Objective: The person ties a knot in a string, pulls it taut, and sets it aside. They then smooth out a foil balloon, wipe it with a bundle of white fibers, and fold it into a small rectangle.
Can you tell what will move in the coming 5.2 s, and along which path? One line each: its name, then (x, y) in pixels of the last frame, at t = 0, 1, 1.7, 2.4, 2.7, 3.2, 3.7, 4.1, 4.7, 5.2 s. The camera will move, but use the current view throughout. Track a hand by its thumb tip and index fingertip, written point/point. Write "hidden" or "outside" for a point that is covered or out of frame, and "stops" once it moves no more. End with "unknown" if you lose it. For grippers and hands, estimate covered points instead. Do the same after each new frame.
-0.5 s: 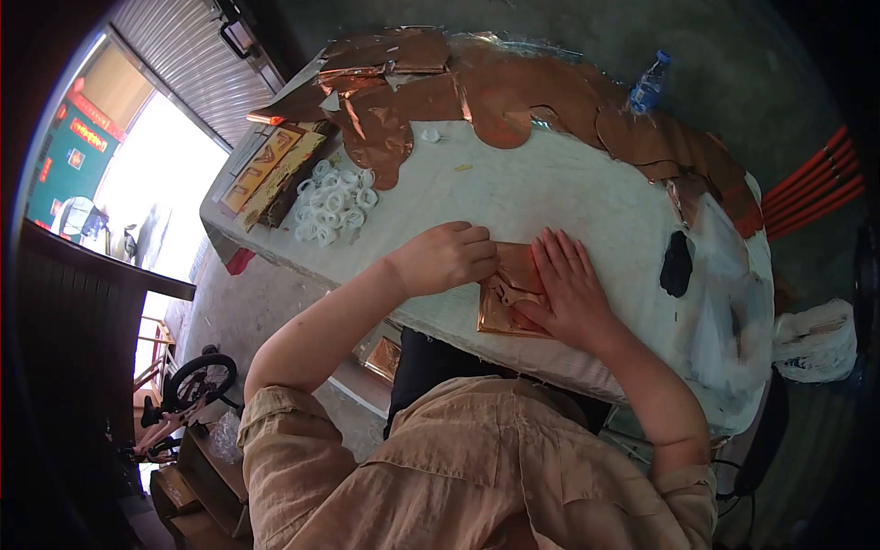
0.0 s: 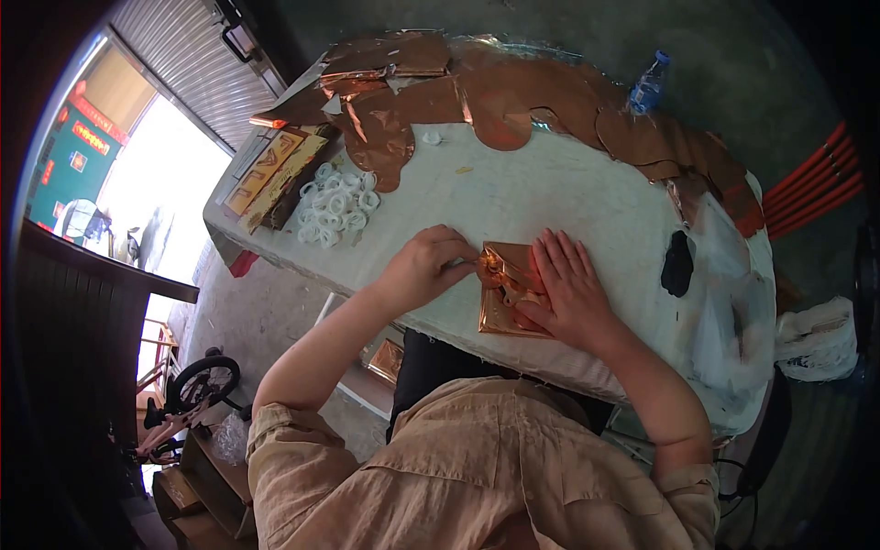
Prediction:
left hand: (467, 268)/(473, 259) (491, 266)/(493, 248) (491, 270)/(488, 251) (493, 290)/(499, 275) (486, 265)/(491, 253) (489, 269)/(499, 253) (484, 273)/(498, 262) (483, 274)/(495, 265) (478, 279)/(494, 272) (479, 299)/(497, 273)

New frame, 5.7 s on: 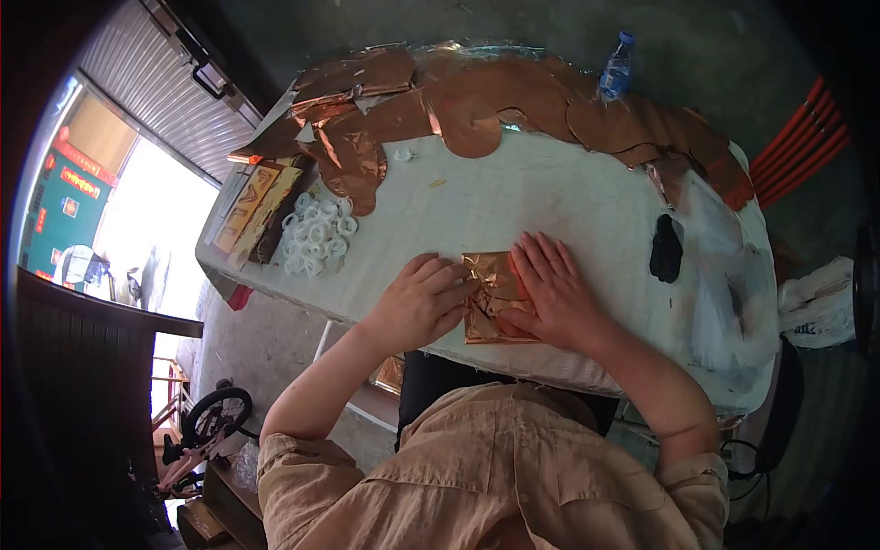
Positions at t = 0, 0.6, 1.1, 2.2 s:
left hand: (462, 312)/(477, 283) (466, 277)/(463, 267) (465, 271)/(467, 257) (461, 290)/(475, 274)

